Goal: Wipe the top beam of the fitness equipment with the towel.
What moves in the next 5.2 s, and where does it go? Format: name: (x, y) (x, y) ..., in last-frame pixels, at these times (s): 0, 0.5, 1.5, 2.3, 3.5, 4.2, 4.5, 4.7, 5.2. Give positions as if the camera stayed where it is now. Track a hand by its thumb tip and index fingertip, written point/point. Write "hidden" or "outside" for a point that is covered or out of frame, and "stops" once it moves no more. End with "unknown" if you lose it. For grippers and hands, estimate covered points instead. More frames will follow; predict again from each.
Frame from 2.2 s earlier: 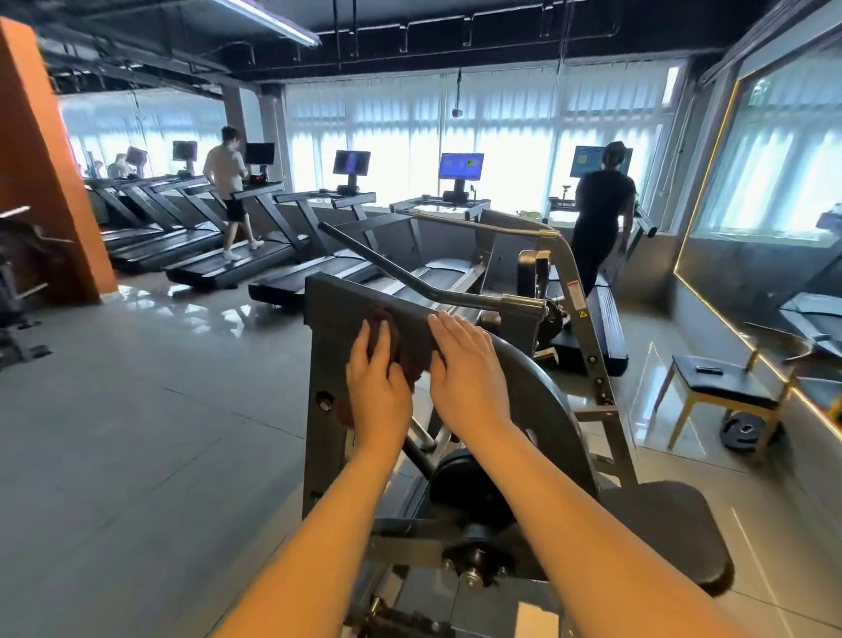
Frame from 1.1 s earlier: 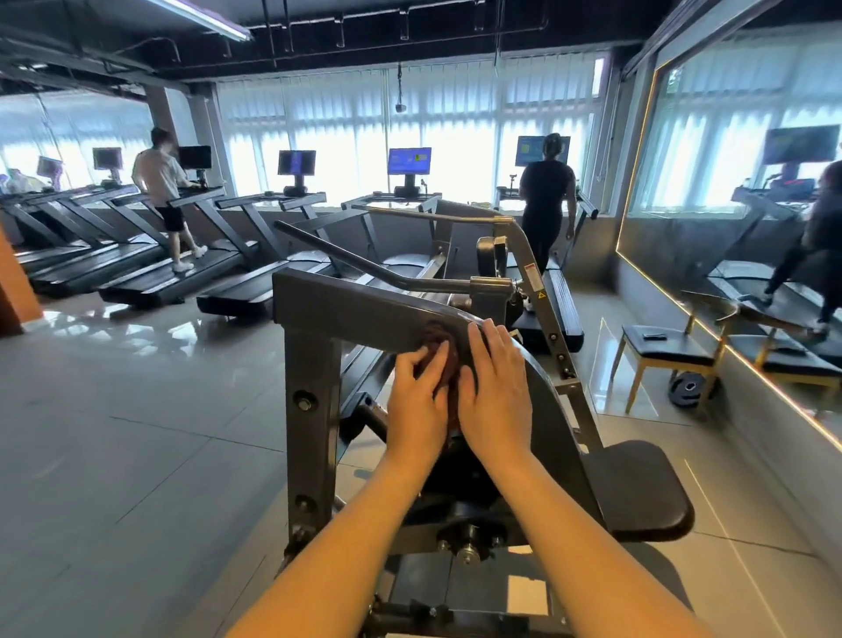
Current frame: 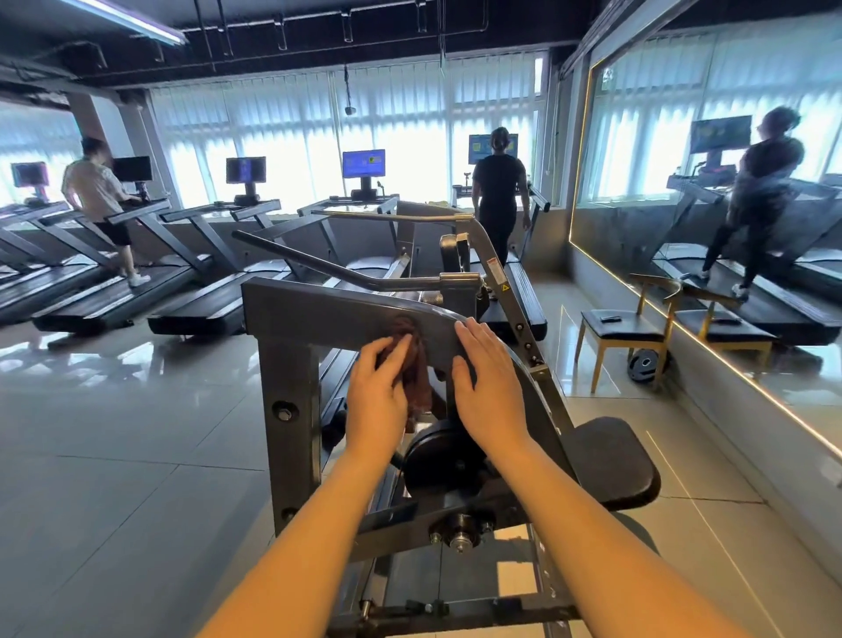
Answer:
reddish-brown towel: (414, 371) (403, 349) (451, 375) (492, 310) (437, 297) (414, 289) (493, 318) (499, 359) (533, 370)
left hand: (397, 378)/(406, 341) (418, 370)/(413, 334) (444, 374)/(446, 347) (421, 334)/(421, 304) (420, 340)/(412, 308) (404, 340)/(392, 308) (447, 364)/(439, 330) (451, 371)/(443, 337) (488, 386)/(479, 352)
right hand: (459, 355)/(460, 320) (461, 356)/(462, 319) (467, 364)/(466, 325) (500, 316)/(488, 291) (438, 314)/(426, 297) (409, 315)/(390, 297) (489, 349)/(479, 319) (491, 349)/(481, 322) (534, 374)/(523, 349)

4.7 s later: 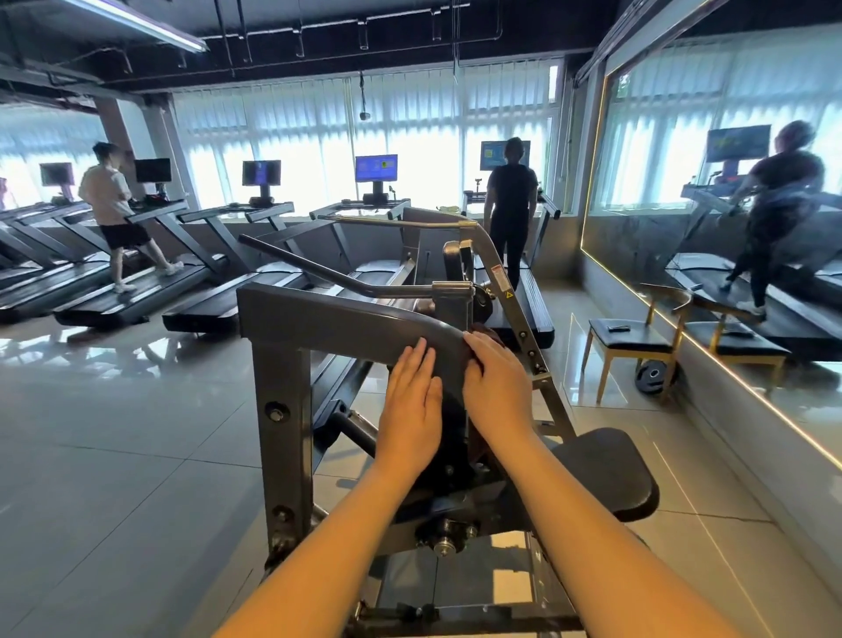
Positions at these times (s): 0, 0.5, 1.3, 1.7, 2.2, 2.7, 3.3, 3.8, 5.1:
reddish-brown towel: (482, 368) (515, 380) (521, 459) (511, 459) (472, 408) (484, 429) (501, 440) (492, 435) (507, 471)
left hand: (434, 379)/(428, 345) (469, 394)/(463, 360) (493, 421)/(481, 389) (510, 444)/(500, 411) (474, 412)/(472, 385) (474, 409)/(472, 386) (497, 430)/(497, 409) (490, 425)/(485, 406) (506, 461)/(504, 439)
right hand: (474, 358)/(465, 332) (516, 384)/(507, 359) (543, 419)/(529, 399) (521, 433)/(505, 412) (509, 414)/(514, 377) (515, 423)/(520, 387) (521, 429)/(526, 395) (522, 425)/(524, 394) (528, 452)/(531, 417)

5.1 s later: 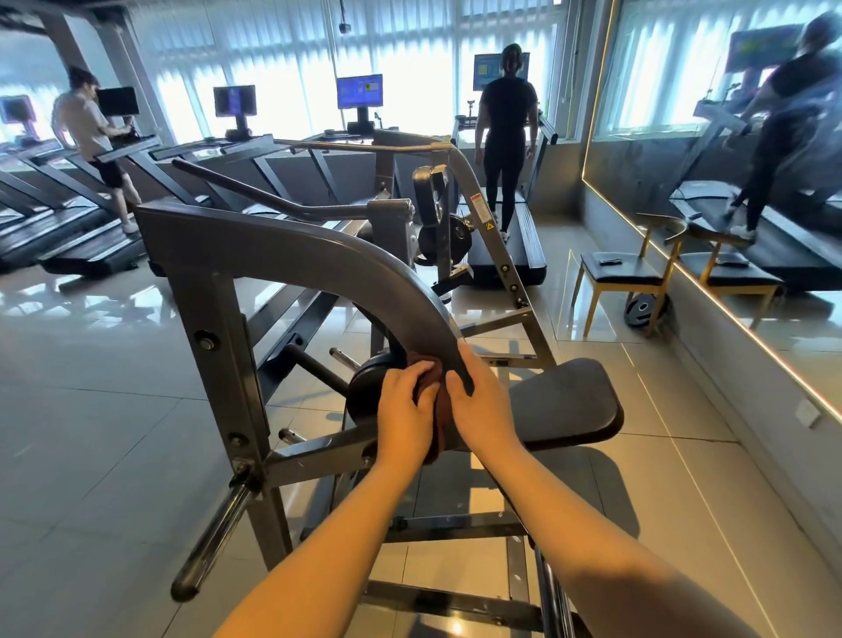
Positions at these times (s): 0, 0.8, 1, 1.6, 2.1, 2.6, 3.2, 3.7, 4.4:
reddish-brown towel: (432, 392) (473, 385) (483, 414) (491, 403) (473, 374) (470, 370) (465, 352) (477, 372) (522, 458)
left hand: (430, 382)/(431, 361) (464, 391)/(460, 358) (462, 398)/(455, 365) (472, 394)/(457, 368) (471, 386)/(458, 362) (466, 369)/(447, 348) (476, 373)/(459, 347) (499, 395)/(479, 370) (489, 424)/(475, 401)
right hand: (452, 372)/(459, 338) (478, 352)/(474, 334) (494, 374)/(487, 361) (496, 375)/(486, 361) (477, 348)/(467, 331) (476, 342)/(463, 325) (470, 343)/(460, 326) (483, 366)/(473, 344) (522, 427)/(514, 409)

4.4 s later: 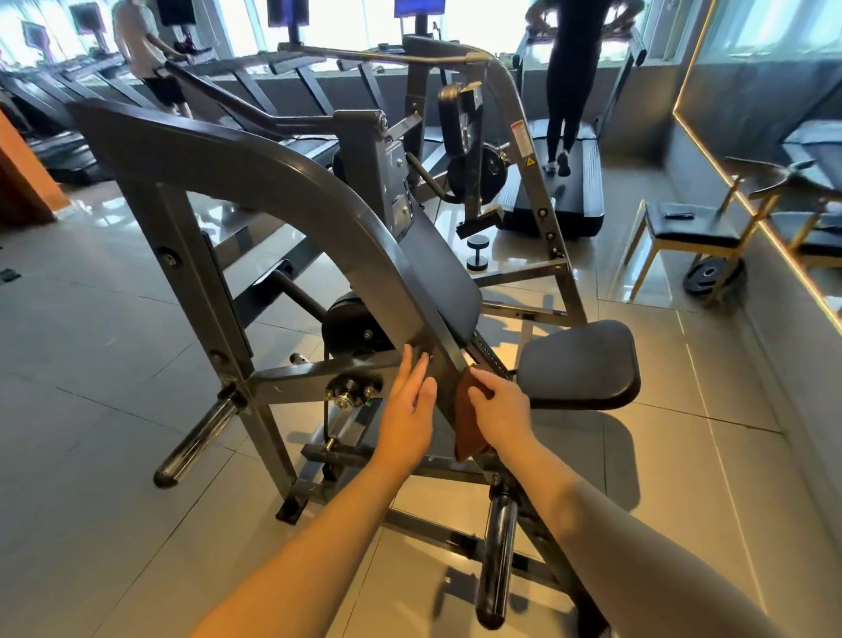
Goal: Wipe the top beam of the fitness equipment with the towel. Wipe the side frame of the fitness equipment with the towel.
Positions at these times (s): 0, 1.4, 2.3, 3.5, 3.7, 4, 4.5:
reddish-brown towel: (470, 414) (409, 369) (403, 378) (403, 425) (375, 403) (337, 359) (358, 364)
left hand: (431, 375)/(426, 350) (377, 362)/(396, 358) (372, 370)/(396, 354) (384, 389)/(401, 366) (374, 388)/(386, 369) (342, 364)/(341, 338) (351, 366)/(364, 348)
right hand: (475, 383)/(474, 363) (410, 366)/(420, 357) (412, 367)/(423, 362) (417, 400)/(425, 394) (382, 383)/(378, 374) (356, 366)/(375, 365) (359, 367)/(370, 353)

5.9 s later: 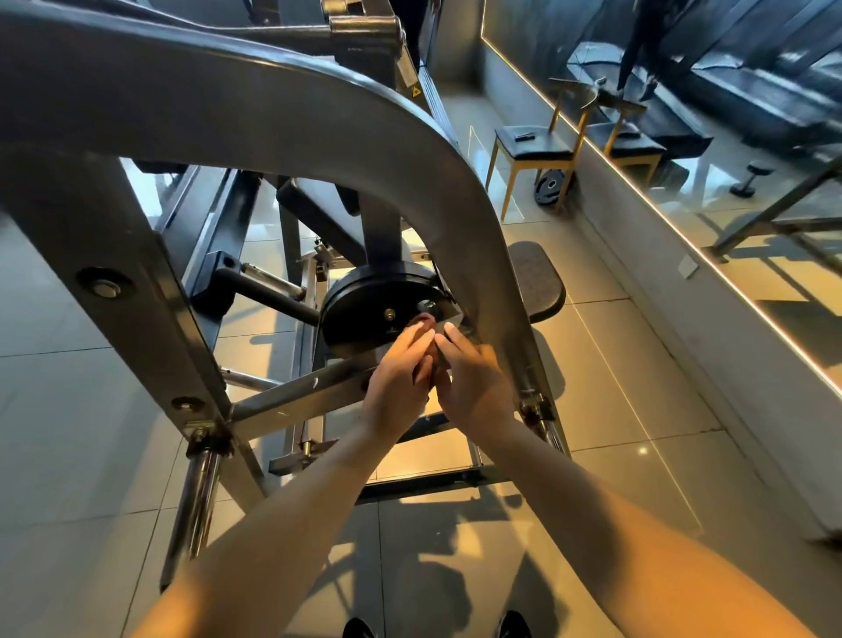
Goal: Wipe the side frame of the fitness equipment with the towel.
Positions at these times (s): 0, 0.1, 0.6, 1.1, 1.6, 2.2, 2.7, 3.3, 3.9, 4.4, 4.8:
reddish-brown towel: (424, 339) (418, 336) (418, 357) (419, 322) (375, 342) (366, 383) (322, 421) (327, 383) (326, 371) (328, 370) (323, 396)
left hand: (434, 355)/(436, 332) (417, 356)/(421, 330) (415, 346)/(422, 325) (417, 345)/(428, 325) (380, 359)/(387, 340) (360, 371)/(361, 356) (295, 412)/(302, 395) (281, 406)/(291, 399) stops
right hand: (428, 370)/(438, 338) (430, 372)/(437, 336) (425, 350)/(428, 333) (418, 366)/(429, 327) (415, 369)/(421, 339) (372, 380)/(366, 355) (313, 404)/(303, 389) (340, 359)/(337, 340) (327, 378)/(327, 359) (331, 397)/(326, 363) (325, 400)/(319, 365)

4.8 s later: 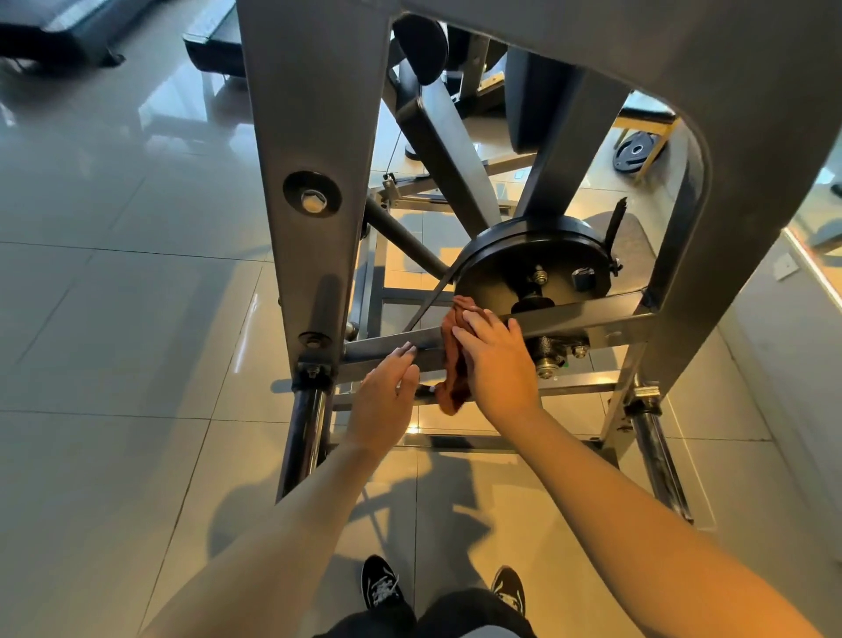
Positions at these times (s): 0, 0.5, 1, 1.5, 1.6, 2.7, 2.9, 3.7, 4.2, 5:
reddish-brown towel: (455, 355) (414, 378) (417, 436) (411, 381) (410, 382) (397, 387) (417, 383) (387, 381) (388, 371) (613, 377)
left hand: (411, 364)/(415, 351) (402, 373)/(404, 354) (412, 431)/(400, 418) (406, 378)/(397, 367) (402, 379)/(392, 367) (384, 379)/(375, 370) (414, 378)/(409, 368) (375, 374)/(367, 362) (377, 355)/(375, 337) (592, 357)/(598, 334)
right hand: (457, 359)/(455, 320) (419, 362)/(405, 352) (442, 400)/(424, 393) (425, 376)/(410, 351) (423, 374)/(409, 348) (431, 369)/(420, 348) (432, 366)/(420, 348) (417, 362)/(404, 341) (418, 367)/(403, 344) (635, 372)/(640, 348)

